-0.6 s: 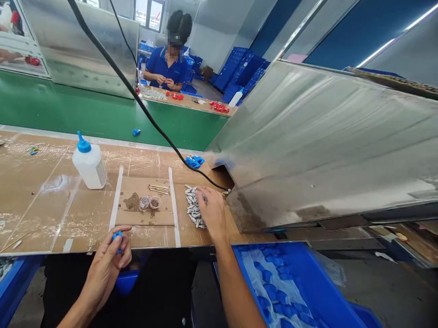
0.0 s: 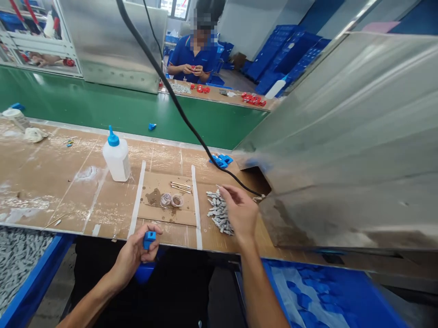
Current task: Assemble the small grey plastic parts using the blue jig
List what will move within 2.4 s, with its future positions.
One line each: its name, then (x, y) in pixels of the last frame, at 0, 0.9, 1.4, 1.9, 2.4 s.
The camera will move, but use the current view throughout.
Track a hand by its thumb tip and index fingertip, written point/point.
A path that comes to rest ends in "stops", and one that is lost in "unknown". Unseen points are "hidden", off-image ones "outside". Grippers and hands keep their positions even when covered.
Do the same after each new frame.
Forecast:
blue plastic housing: (149, 240) (143, 226) (142, 227) (138, 221) (143, 219)
small grey plastic part: (220, 189) (176, 197) (166, 198) (165, 199) (158, 216)
left hand: (148, 228)/(159, 236) (143, 226)/(149, 222) (142, 227)/(147, 225) (138, 220)/(143, 220) (144, 218)/(148, 218)
right hand: (222, 188)/(221, 187) (185, 200)/(182, 193) (175, 199)/(170, 195) (173, 201)/(170, 196) (165, 218)/(162, 212)

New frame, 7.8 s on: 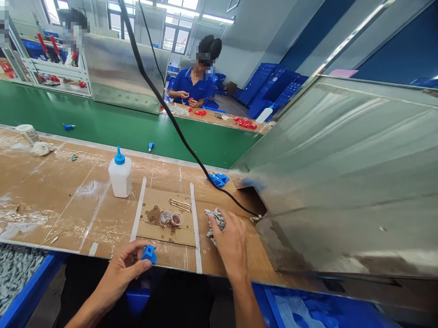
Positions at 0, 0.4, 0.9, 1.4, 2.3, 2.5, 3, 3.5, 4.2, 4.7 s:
blue plastic housing: (149, 254) (147, 252) (143, 248) (145, 245) (145, 242) (146, 242) (145, 241) (148, 244) (136, 240) (137, 237)
small grey plastic part: hidden hidden (216, 210) (210, 217) (225, 216) (218, 215) (212, 214) (189, 221) (166, 217) (168, 217)
left hand: (152, 258)/(153, 246) (148, 254)/(152, 243) (143, 250)/(146, 241) (144, 246)/(147, 238) (145, 242)/(148, 236) (146, 243)/(148, 236) (144, 243)/(148, 236) (146, 247)/(149, 236) (136, 237)/(142, 238) (138, 235)/(143, 237)
right hand: (215, 215)/(219, 210) (217, 213)/(217, 209) (214, 211)/(215, 207) (210, 221)/(207, 212) (231, 219)/(226, 217) (224, 219)/(218, 213) (217, 222)/(212, 214) (190, 222)/(190, 216) (172, 218)/(165, 212) (176, 221)/(170, 213)

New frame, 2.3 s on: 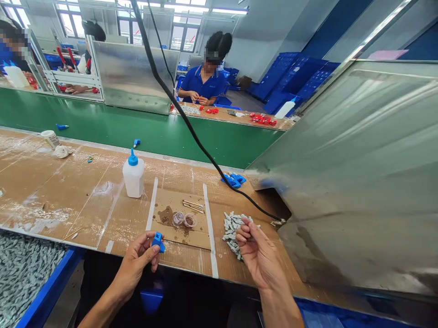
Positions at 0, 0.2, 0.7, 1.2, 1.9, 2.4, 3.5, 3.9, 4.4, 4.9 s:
blue plastic housing: (158, 242) (160, 243) (158, 242) (160, 244) (144, 237) (145, 234) (143, 238) (145, 249) (149, 246) (227, 165)
small grey plastic part: (243, 220) (236, 218) (227, 217) (198, 222) (166, 214) (167, 214) (151, 241) (153, 252) (157, 249) (237, 168)
left hand: (159, 243)/(161, 237) (160, 244)/(161, 237) (158, 244)/(161, 237) (159, 247)/(162, 237) (149, 238)/(155, 239) (151, 235)/(156, 237) (149, 244)/(151, 234) (147, 256)/(152, 250) (154, 254)/(158, 247) (156, 249)/(157, 260)
right hand: (250, 223)/(244, 221) (242, 223)/(234, 216) (234, 226)/(227, 216) (204, 224)/(204, 218) (185, 219)/(178, 213) (189, 222)/(184, 215) (163, 248)/(157, 243) (162, 260)/(154, 249) (168, 257)/(160, 251) (260, 171)/(263, 169)

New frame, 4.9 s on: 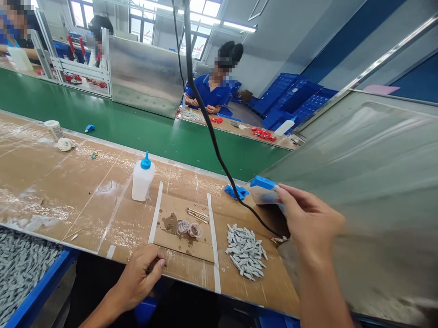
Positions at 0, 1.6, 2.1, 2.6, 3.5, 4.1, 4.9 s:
blue plastic housing: (263, 183) (246, 150) stops
small grey plastic part: (276, 188) (240, 151) stops
blue plastic housing: hidden hidden hidden outside (166, 274) (173, 261) (161, 254)
small grey plastic part: hidden hidden hidden hidden hidden (228, 239) (187, 226)

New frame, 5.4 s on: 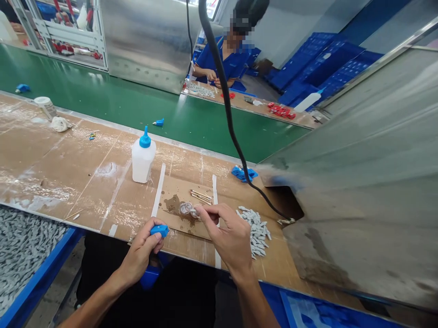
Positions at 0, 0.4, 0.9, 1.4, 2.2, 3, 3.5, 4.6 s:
blue plastic housing: (159, 231) (165, 230) (161, 238) (174, 246) (248, 235) (167, 268) (166, 266) (166, 276)
small grey plastic part: (192, 209) (179, 229) (174, 242) (189, 250) (269, 237) (169, 256) (168, 255) (168, 261)
left hand: (160, 231)/(164, 232) (166, 229)/(170, 231) (161, 241)/(168, 237) (173, 253)/(183, 240) (171, 264)/(175, 242) (169, 259)/(175, 272) (168, 255)/(172, 270) (168, 263)/(170, 284)
right hand: (199, 208)/(200, 214) (187, 225)/(186, 231) (177, 245)/(173, 244) (192, 256)/(189, 256) (267, 235)/(268, 233) (159, 273)/(164, 252) (151, 259)/(162, 262) (149, 272)/(158, 262)

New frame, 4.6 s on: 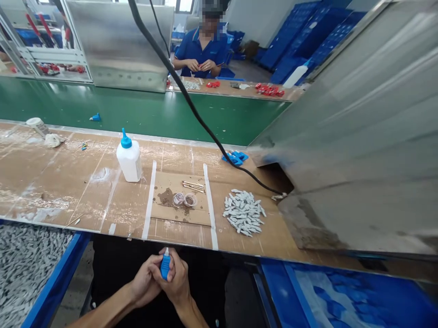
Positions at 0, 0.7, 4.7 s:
blue plastic housing: (166, 265) (180, 264) (157, 125)
small grey plastic part: (167, 251) (193, 267) (151, 124)
left hand: (166, 253)/(170, 271) (183, 266)/(192, 260) (182, 246)/(186, 235)
right hand: (150, 264)/(159, 255) (183, 270)/(185, 257) unknown

